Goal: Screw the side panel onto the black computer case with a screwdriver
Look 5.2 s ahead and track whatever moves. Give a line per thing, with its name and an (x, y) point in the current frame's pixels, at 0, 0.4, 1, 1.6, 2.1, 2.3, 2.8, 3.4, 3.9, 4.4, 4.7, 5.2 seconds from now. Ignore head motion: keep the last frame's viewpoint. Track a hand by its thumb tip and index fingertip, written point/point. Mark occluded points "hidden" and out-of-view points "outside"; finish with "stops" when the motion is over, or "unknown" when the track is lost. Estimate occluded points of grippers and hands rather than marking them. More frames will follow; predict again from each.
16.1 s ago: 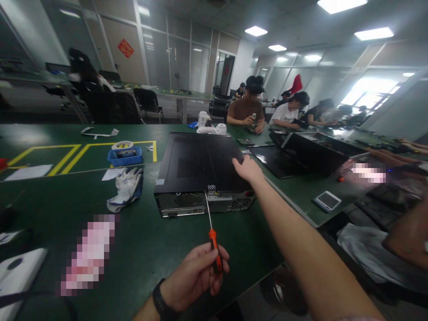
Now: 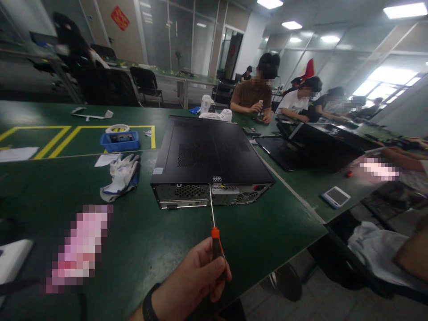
left hand: (226, 260)/(222, 260) (226, 261)/(226, 262) (223, 254)/(230, 262) (225, 257)/(225, 261) (223, 254)/(230, 259) (225, 257)/(229, 260) (226, 256)/(229, 260) (222, 252)/(228, 260) (224, 257)/(221, 257) (225, 256)/(223, 260) (218, 252)/(228, 260) (224, 258)/(223, 263)

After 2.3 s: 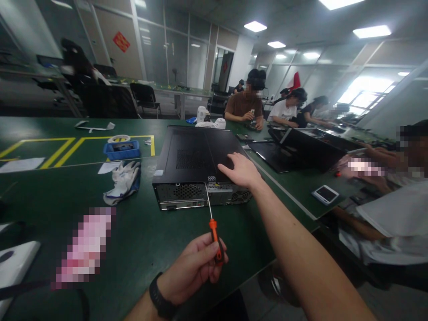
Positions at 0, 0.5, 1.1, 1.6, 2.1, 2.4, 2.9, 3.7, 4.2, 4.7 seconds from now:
left hand: (220, 242)/(224, 247) (221, 242)/(224, 248) (217, 238)/(223, 247) (219, 241)/(217, 245) (220, 240)/(218, 248) (214, 239)/(223, 248) (218, 242)/(219, 250) (216, 244)/(217, 249) (216, 241)/(221, 248) (212, 236)/(223, 249)

